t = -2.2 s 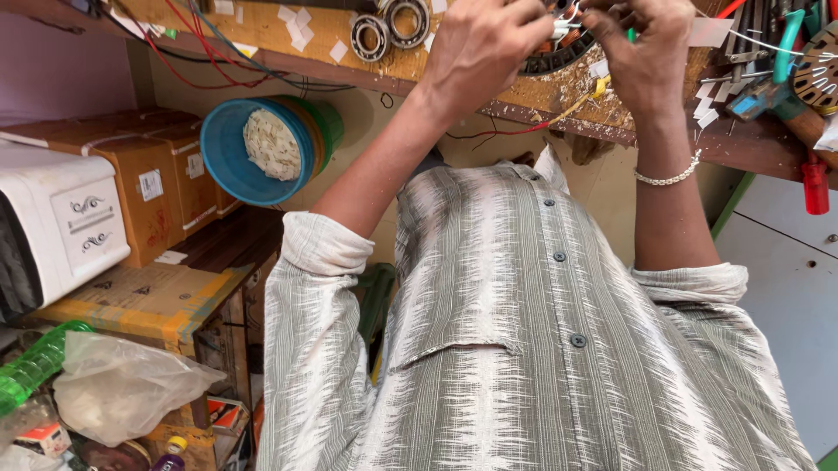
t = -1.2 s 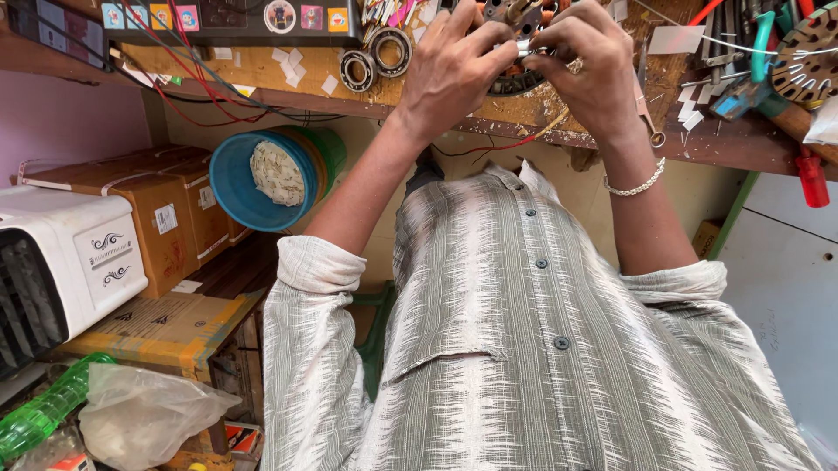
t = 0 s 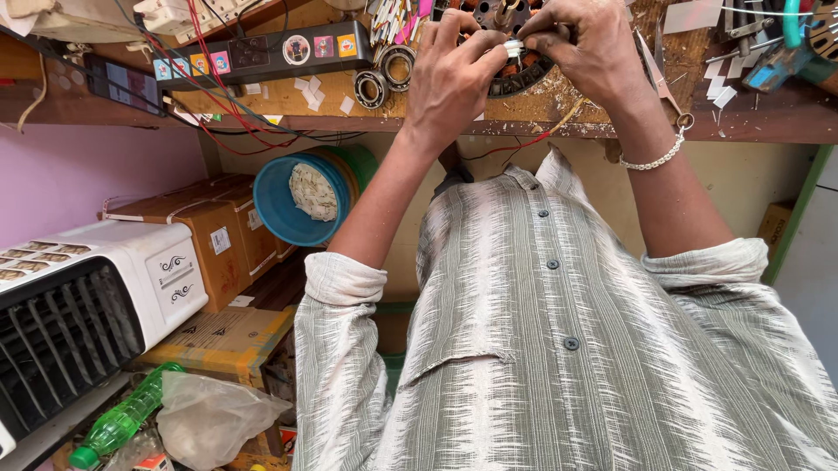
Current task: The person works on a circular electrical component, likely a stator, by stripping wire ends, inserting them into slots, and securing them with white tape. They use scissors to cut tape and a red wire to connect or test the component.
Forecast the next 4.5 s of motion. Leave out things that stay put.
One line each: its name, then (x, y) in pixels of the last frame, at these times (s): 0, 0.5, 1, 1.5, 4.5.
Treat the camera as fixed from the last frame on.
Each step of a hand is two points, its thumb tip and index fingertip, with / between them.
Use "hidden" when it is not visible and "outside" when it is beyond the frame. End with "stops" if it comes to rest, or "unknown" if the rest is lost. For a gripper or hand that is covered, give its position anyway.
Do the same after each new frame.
round stator with copper coils and sleeved leads: (504, 26) (509, 33) (510, 34) (506, 3) outside
left hand: (492, 56)/(498, 50) (501, 60)/(497, 59) (505, 51)/(500, 11) (501, 60)/(498, 45) outside
right hand: (533, 37)/(529, 31) (532, 36)/(529, 31) (533, 40)/(533, 27) (531, 51)/(526, 35) (548, 32)/(552, 23)

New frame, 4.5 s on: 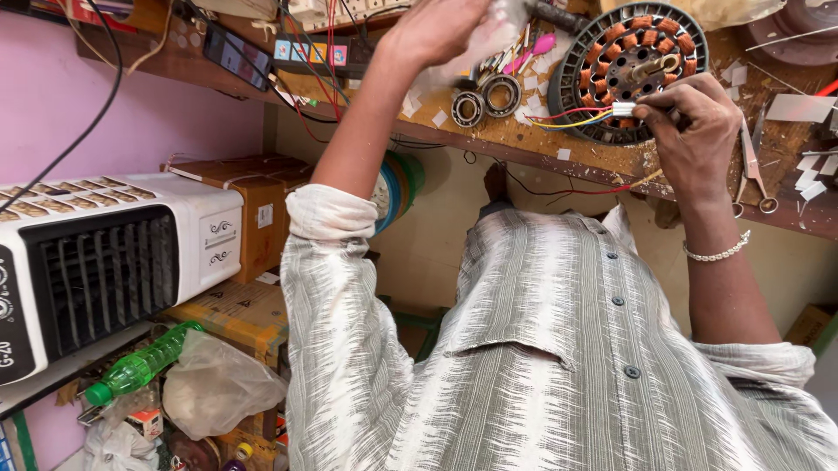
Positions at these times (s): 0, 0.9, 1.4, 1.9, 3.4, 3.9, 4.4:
round stator with copper coils and sleeved leads: (631, 68) (620, 73) (622, 72) (627, 79) (593, 55) stops
clear plastic packet with red label: (487, 37) (455, 24) (456, 21) (457, 17) (539, 198) (560, 183) (567, 177)
left hand: (471, 20)/(482, 5) (477, 25)/(460, 10) unknown
right hand: (640, 111)/(647, 105) (631, 112)/(637, 108) (632, 113)/(639, 108) (635, 117)/(641, 111) (564, 162)/(580, 152) (601, 134)/(616, 131) (599, 149)/(595, 133)

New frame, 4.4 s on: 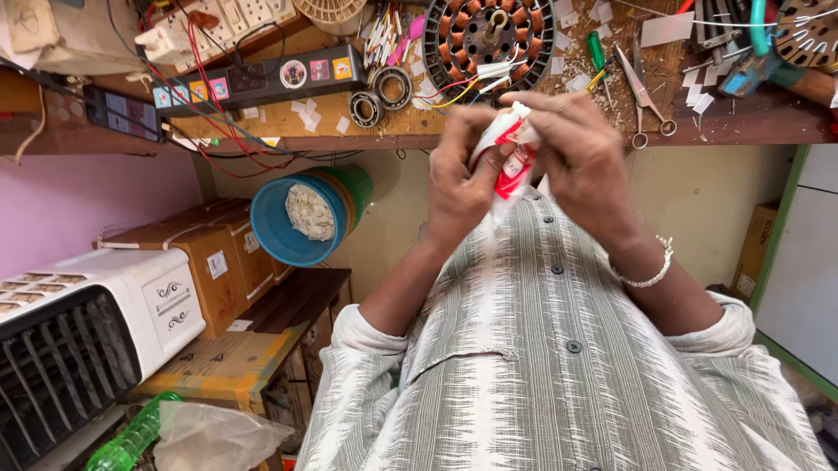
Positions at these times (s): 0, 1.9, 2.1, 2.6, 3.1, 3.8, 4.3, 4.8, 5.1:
round stator with copper coils and sleeved leads: (491, 33) (491, 33) (491, 33) (507, 26) (513, 24) (533, 12) (540, 2) outside outside
clear plastic packet with red label: (511, 160) hidden outside stops
white cable tie: hidden (652, 107) (636, 109) (594, 115) (539, 110) (538, 89) (548, 80) (553, 70) (559, 38)
left hand: (511, 141)/(504, 119) (391, 15)/outside (498, 100)/(502, 70) (508, 78)/(508, 65) (508, 69)/(506, 58) (519, 56)/(524, 43) (526, 48)/(530, 37) (543, 50)/(550, 35) (542, 62)/(551, 46)
right hand: (528, 135)/(520, 117) (695, 139)/(703, 132) (666, 146)/(679, 140) (616, 141)/(630, 143) (557, 156)/(563, 155) (536, 135)/(541, 127) (544, 128)/(551, 117) (542, 120)/(553, 110) (558, 76)/(569, 68)

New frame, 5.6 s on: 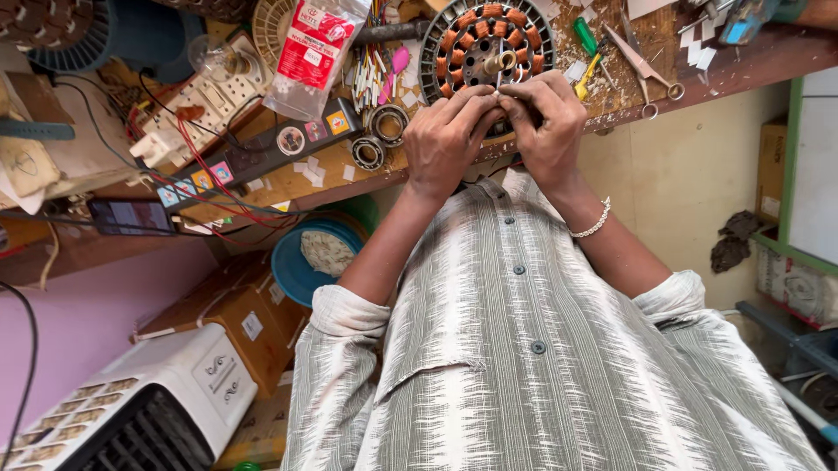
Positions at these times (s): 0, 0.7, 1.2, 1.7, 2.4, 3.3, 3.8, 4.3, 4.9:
round stator with copper coils and sleeved leads: (488, 55) (489, 63) (486, 84) (487, 76) (478, 74) (476, 78) (480, 82) stops
white cable tie: (499, 76) (501, 80) (508, 102) (506, 94) (493, 113) (484, 116) (487, 118) stops
left hand: (498, 112)/(491, 101) (500, 112)/(492, 106) (496, 120)/(486, 114) (493, 117)/(482, 112) (483, 123)/(481, 114) (479, 123)/(478, 117) (485, 125)/(482, 118) stops
right hand: (505, 99)/(509, 89) (523, 54)/(512, 44) (524, 61)/(513, 52) (514, 60)/(501, 54) (509, 113)/(505, 101) (496, 124)/(495, 110) (492, 116)/(494, 110) (497, 113)/(496, 106) (515, 99)/(498, 100)

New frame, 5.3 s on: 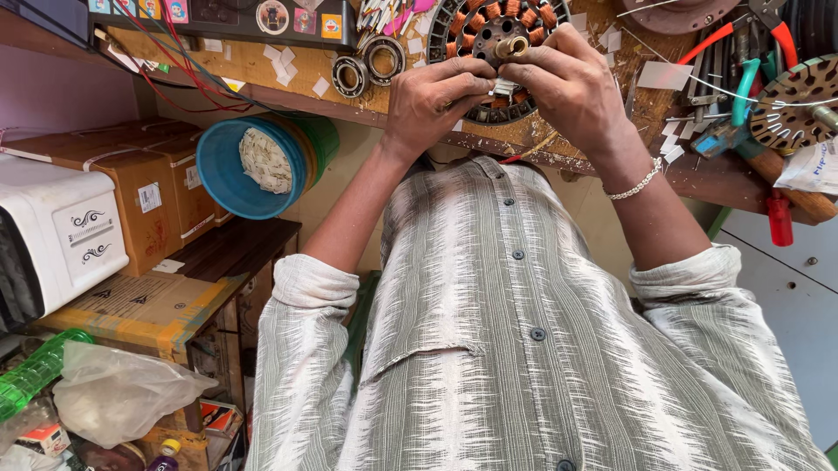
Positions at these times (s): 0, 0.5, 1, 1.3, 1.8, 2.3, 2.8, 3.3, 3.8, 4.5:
round stator with copper coils and sleeved leads: (498, 46) (498, 48) (502, 49) (504, 51) (504, 52) (508, 46) (505, 49) (507, 52) (518, 52) (517, 51)
white cable tie: (499, 85) (502, 82) (506, 86) (500, 92) (505, 90) (510, 88) (516, 78) (493, 95) (522, 71) (545, 83)
left hand: (489, 94)/(491, 86) (489, 93)/(490, 83) (488, 95)/(488, 88) (489, 98)/(489, 89) (494, 94)/(491, 85) (497, 98)/(496, 92) (500, 97)/(495, 89) (500, 100)/(495, 92) (499, 89)/(502, 68) (501, 92)/(503, 75)
right hand: (528, 76)/(509, 68) (529, 74)/(511, 70) (521, 82)/(509, 74) (514, 93)/(502, 82) (497, 96)/(498, 83) (513, 83)/(526, 81) (515, 87)/(533, 68) (516, 68)/(530, 69) (525, 91)/(534, 77) (543, 83)/(546, 69)

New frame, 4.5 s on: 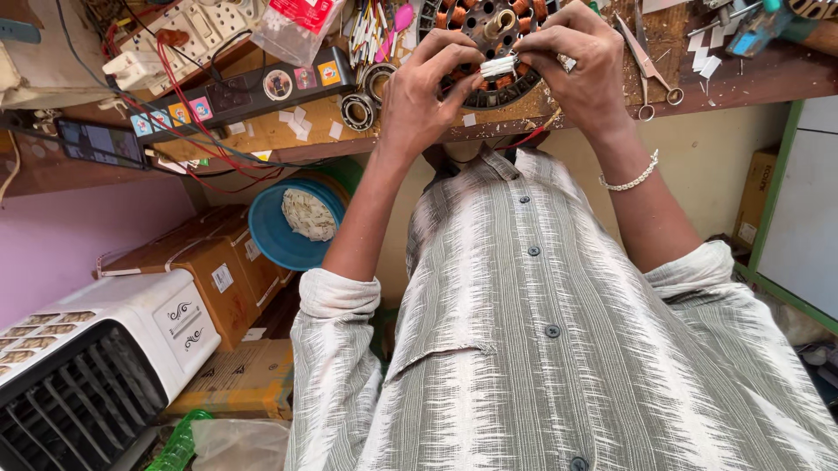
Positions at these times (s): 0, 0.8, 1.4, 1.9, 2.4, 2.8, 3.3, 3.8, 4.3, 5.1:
round stator with copper coils and sleeved leads: (487, 33) (509, 31) (503, 22) (494, 29) (499, 36) (487, 19) (485, 3) outside outside (482, 12)
white cable tie: (495, 67) (508, 74) (509, 60) (545, 33) (586, 2) (586, 2) (586, 2) (553, 2) (542, 0) hidden
metal scissors: (648, 68) (648, 68) (648, 68) (648, 68) (648, 68) (633, 47) (666, 68) (504, 76) (505, 83) outside
left hand: (480, 78)/(477, 60) (496, 83)/(495, 57) (504, 56)/(494, 48) (498, 61)/(494, 52) (493, 82)/(490, 61) (485, 55)/(466, 52) (481, 37)/(471, 30) (449, 22)/(447, 21) (456, 38)/(448, 44) (468, 53)/outside
right hand: (524, 57)/(522, 42) (535, 56)/(536, 51) (501, 77)/(515, 46) (523, 27)/(524, 48) (642, 24)/(625, 35) (634, 81)/(661, 47) (645, 79)/(641, 68) (517, 105)/(500, 120) (516, 105)/(500, 119) (505, 28)/outside

